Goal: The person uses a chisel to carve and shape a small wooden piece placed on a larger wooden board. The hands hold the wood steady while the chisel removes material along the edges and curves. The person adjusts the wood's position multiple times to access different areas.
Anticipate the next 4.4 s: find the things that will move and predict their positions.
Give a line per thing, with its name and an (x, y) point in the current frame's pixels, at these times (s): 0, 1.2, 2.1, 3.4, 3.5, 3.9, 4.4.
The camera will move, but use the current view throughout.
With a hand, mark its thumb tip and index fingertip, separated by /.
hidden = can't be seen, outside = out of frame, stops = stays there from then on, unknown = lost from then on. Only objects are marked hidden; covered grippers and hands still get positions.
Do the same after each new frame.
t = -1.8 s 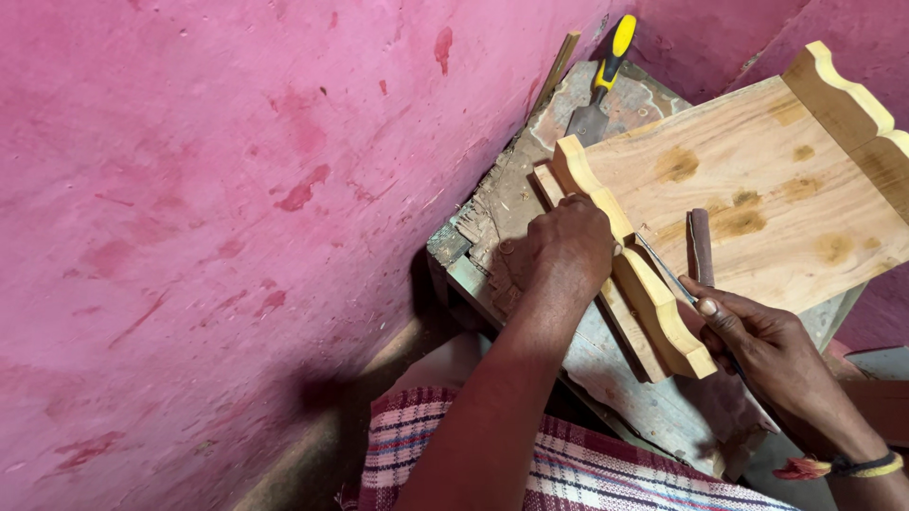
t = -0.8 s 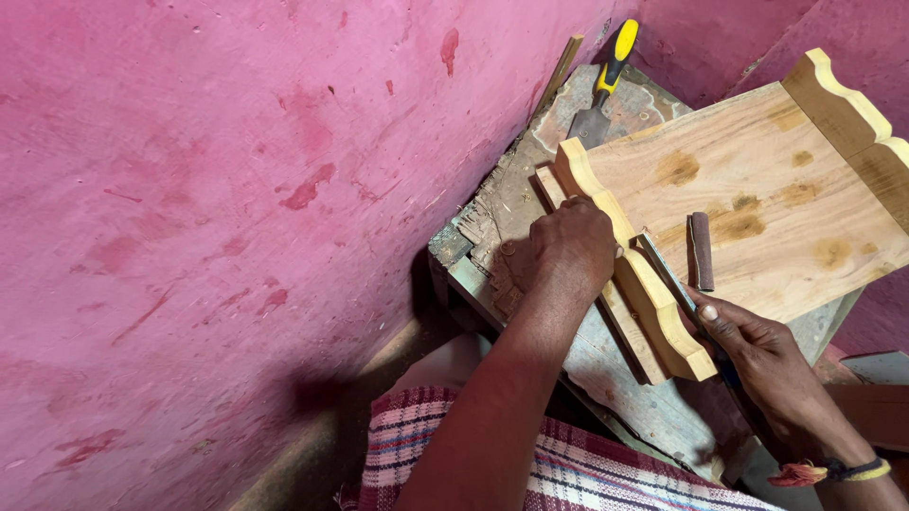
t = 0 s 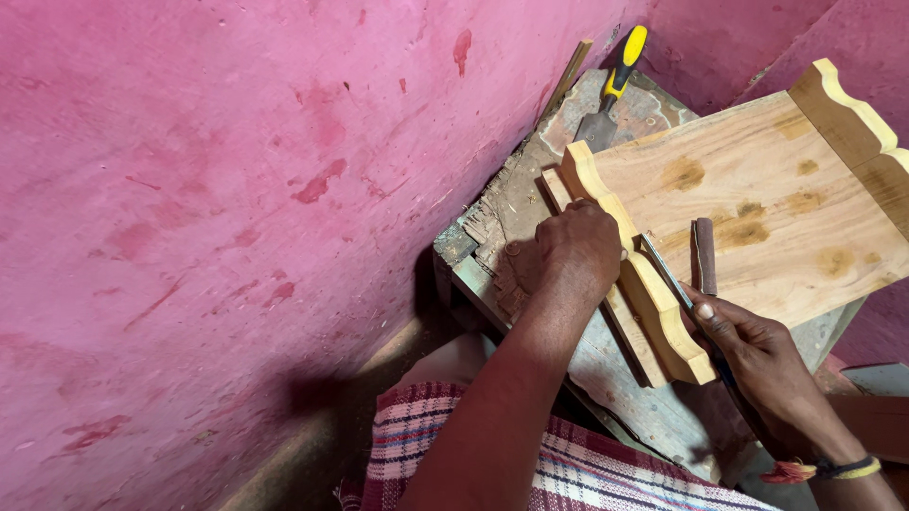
wide steel chisel with wooden handle: (685, 298) (675, 290) (680, 291) (664, 277) (659, 271) (659, 266) (657, 236)
left hand: (615, 257)/(573, 208) (610, 257)/(573, 213) (615, 256)/(571, 205) (593, 253)/(572, 223) (601, 249)/(571, 204) (597, 261)/(575, 235) (620, 257)/(580, 226)
right hand: (706, 316)/(688, 300) (691, 300)/(674, 284) (692, 304)/(678, 291) (677, 283)/(667, 267) (674, 279)/(660, 271) (669, 275)/(661, 266) (667, 252)/(663, 229)

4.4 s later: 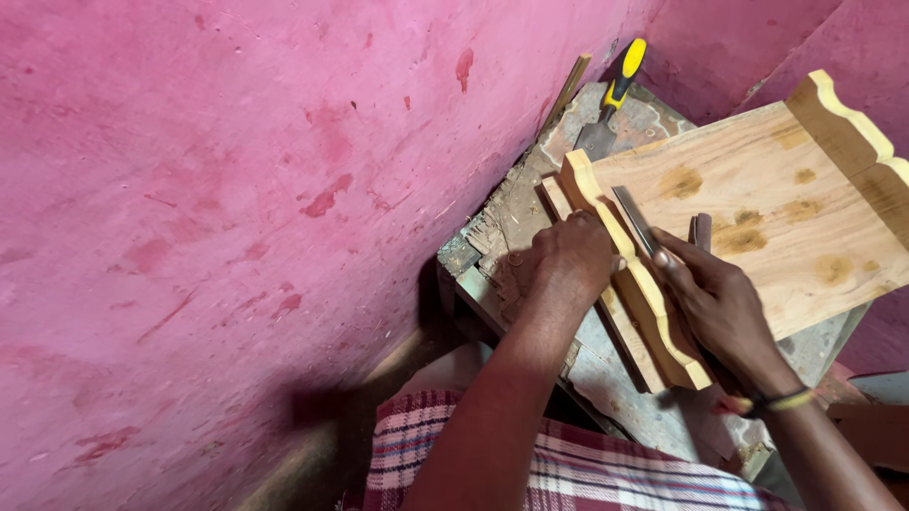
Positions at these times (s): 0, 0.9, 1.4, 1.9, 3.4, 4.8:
wide steel chisel with wooden handle: (652, 246) (674, 286) (668, 285) (666, 278) stops
left hand: (617, 266)/(579, 236) (677, 369)/(635, 289) (680, 338)/(610, 273) (673, 325)/(606, 271) (671, 323)/(614, 286) (677, 320)/(620, 284)
right hand: (662, 261)/(659, 239) (669, 312)/(681, 265) (671, 310)/(677, 268) (668, 304)/(679, 261) (670, 304)/(674, 260) (676, 310)/(680, 264)

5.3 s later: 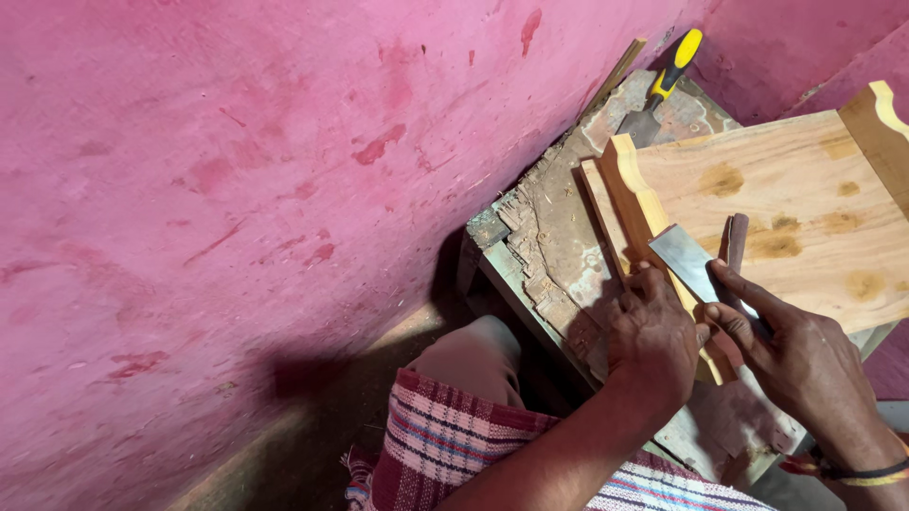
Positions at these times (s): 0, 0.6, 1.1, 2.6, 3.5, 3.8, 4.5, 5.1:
wide steel chisel with wooden handle: (704, 284) (702, 278) (691, 252) (703, 276) (700, 259) (694, 241) (709, 253) (688, 255)
left hand: (704, 331)/(647, 287) (697, 330)/(648, 291) (681, 339)/(659, 296) (692, 333)/(652, 288) (687, 335)/(660, 290) (673, 340)/(662, 295) (709, 333)/(673, 286) (668, 355)/(658, 309)
right hand: (707, 313)/(720, 268) (710, 311)/(716, 266) (703, 285)/(706, 242) (709, 300)/(712, 253) (704, 286)/(712, 243) (700, 270)/(708, 231) (708, 280)/(716, 237) (699, 283)/(704, 243)

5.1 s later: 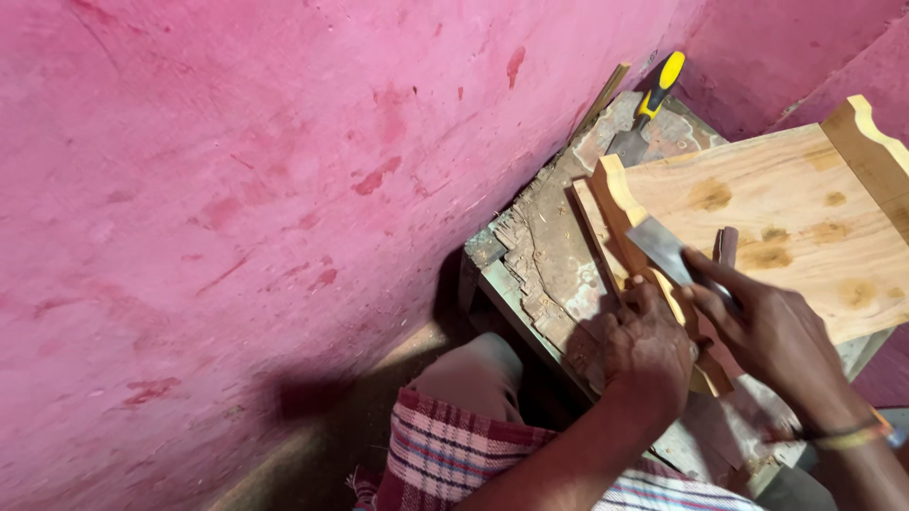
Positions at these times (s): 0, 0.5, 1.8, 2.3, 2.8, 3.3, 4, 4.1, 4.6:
wide steel chisel with wooden handle: (680, 270) (694, 279) (700, 283) (700, 293) (690, 280) (694, 285) (687, 280) (694, 283) (699, 275)
left hand: (668, 366)/(657, 322) (680, 346)/(656, 311) (723, 370)/(682, 303) (721, 357)/(652, 278) (706, 351)/(644, 256) (715, 361)/(649, 270) (704, 351)/(642, 261) (702, 340)/(649, 257) (711, 323)/(647, 245)
right hand: (691, 296)/(695, 257) (702, 306)/(703, 263) (703, 313)/(707, 264) (719, 343)/(710, 279) (706, 328)/(700, 268) (708, 327)/(701, 269) (701, 315)/(695, 261) (706, 323)/(698, 266) (719, 318)/(709, 265)

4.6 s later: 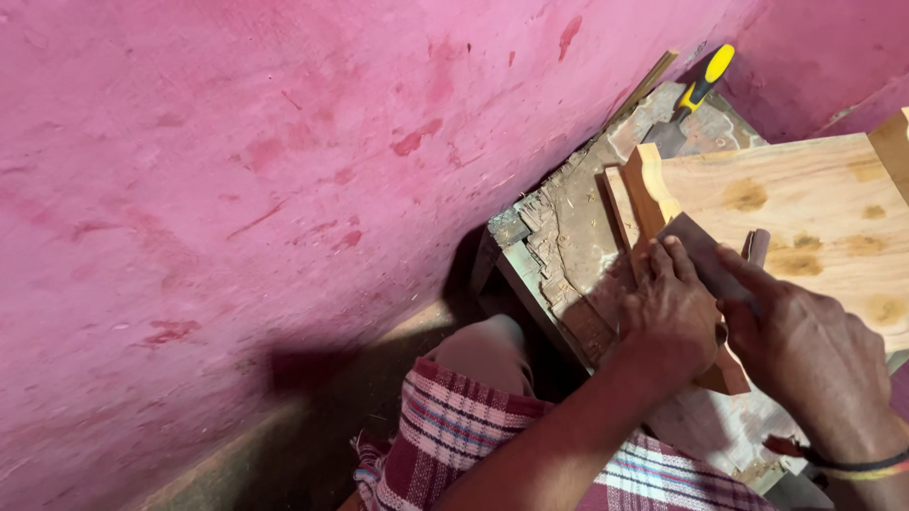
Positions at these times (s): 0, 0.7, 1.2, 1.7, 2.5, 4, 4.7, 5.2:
wide steel chisel with wooden handle: (716, 271) (706, 269) (704, 267) (707, 267) (711, 264) (700, 267) (705, 268) (698, 267)
left hand: (722, 321)/(663, 237) (711, 323)/(651, 233) (708, 313)/(649, 227) (698, 313)/(645, 227) (695, 315)/(649, 224) (686, 298)/(640, 217) (689, 299)/(652, 222) (682, 313)/(651, 226)
right hand: (732, 316)/(727, 262) (716, 305)/(715, 252) (715, 302)/(712, 247) (714, 296)/(711, 245) (722, 303)/(717, 250) (711, 290)/(706, 237) (704, 291)/(712, 247) (703, 292)/(707, 246)

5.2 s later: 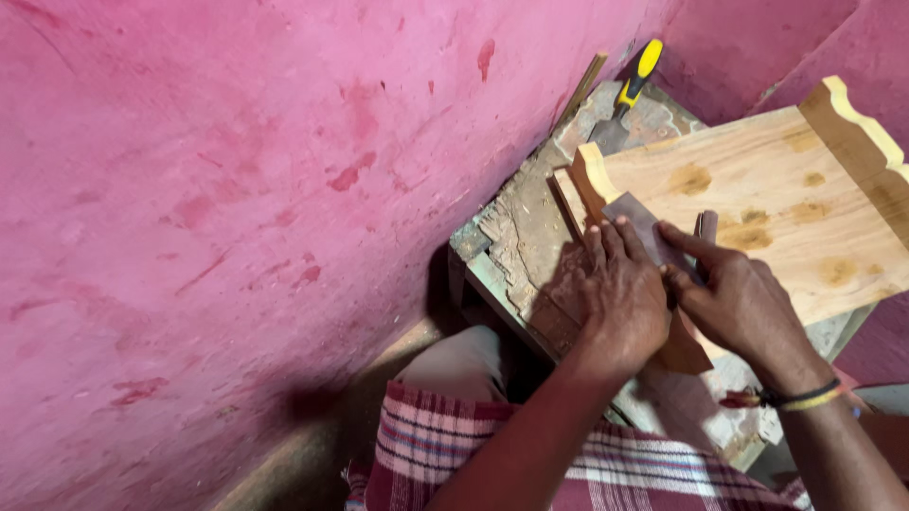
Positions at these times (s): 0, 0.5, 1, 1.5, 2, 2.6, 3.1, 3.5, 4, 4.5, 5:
wide steel chisel with wooden handle: (663, 253) (667, 252) (661, 245) (703, 245) (745, 276) (722, 278) (708, 275) (706, 281) stops
left hand: (657, 298)/(616, 219) (655, 291)/(617, 220) (645, 288)/(615, 219) (675, 276)/(612, 204) (674, 287)/(626, 221) (674, 295)/(635, 229) (675, 300)/(635, 250) (662, 307)/(635, 253) (660, 302)/(633, 259) stops
right hand: (671, 276)/(669, 231) (672, 273)/(672, 226) (665, 271)/(661, 226) (704, 263)/(715, 214) (747, 307)/(766, 263) (720, 306)/(740, 262) (717, 315)/(730, 265) (716, 315)/(726, 265) (712, 315)/(724, 265) stops

